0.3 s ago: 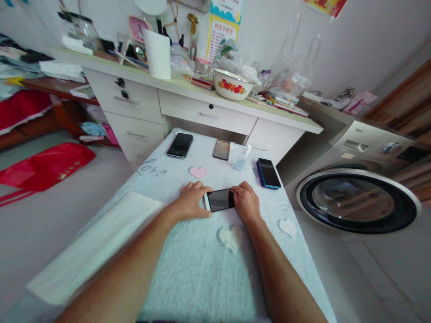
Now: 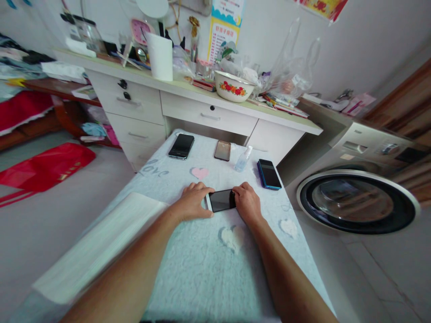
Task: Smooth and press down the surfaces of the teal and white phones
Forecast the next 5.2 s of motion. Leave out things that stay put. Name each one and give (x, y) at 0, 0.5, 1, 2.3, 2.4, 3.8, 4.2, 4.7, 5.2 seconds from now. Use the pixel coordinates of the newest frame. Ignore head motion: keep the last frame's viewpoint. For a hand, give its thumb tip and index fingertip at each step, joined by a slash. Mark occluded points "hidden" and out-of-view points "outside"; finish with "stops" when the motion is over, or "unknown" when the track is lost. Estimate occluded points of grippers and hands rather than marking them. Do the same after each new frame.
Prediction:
right hand: (237, 191)/(232, 192) (236, 190)/(232, 193) (228, 195)/(222, 196) (228, 191)/(224, 193) (229, 190)/(225, 192) (243, 188)/(238, 189) stops

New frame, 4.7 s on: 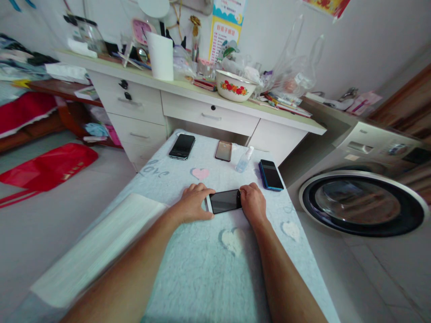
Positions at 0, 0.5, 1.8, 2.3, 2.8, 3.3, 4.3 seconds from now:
right hand: (244, 190)/(240, 191) (245, 191)/(240, 193) (245, 192)/(240, 193) (245, 193)/(241, 194) (244, 191)/(239, 192) (242, 190)/(238, 190) (233, 191)/(229, 194)

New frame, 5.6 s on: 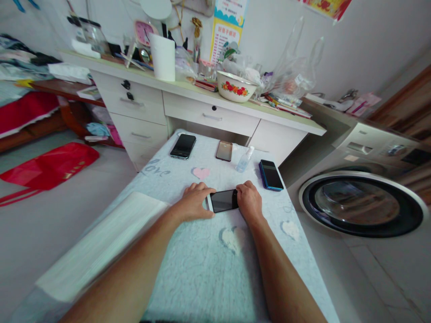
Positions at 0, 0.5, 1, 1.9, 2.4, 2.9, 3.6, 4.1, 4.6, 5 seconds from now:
right hand: (240, 189)/(236, 191) (229, 191)/(226, 194) (221, 194)/(216, 195) (242, 189)/(237, 190) (244, 189)/(240, 191) (241, 192)/(237, 195) (223, 196)/(219, 198) (237, 191)/(233, 193) (238, 190)/(234, 193) (243, 192)/(238, 193)

